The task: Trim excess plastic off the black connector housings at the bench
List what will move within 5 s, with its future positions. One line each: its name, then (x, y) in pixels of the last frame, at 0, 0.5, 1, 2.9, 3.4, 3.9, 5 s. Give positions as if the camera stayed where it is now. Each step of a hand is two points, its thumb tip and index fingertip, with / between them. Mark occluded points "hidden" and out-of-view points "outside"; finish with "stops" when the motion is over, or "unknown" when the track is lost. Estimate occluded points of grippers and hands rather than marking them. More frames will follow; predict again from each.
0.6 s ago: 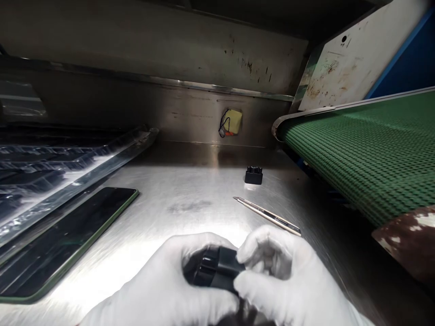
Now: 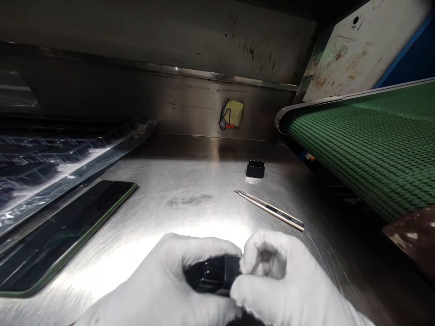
black plastic connector housing: (219, 274) (220, 275) (221, 278) outside outside (220, 321) (223, 253)
left hand: (253, 325)/(237, 306) outside/(249, 305) outside/(252, 317) unknown
right hand: (242, 299)/(248, 274) (249, 305)/(245, 274) (248, 306)/(248, 275) unknown

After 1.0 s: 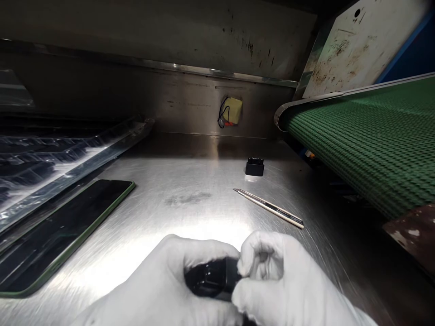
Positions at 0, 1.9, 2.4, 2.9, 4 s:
black plastic connector housing: (219, 277) outside outside (218, 321) (221, 251)

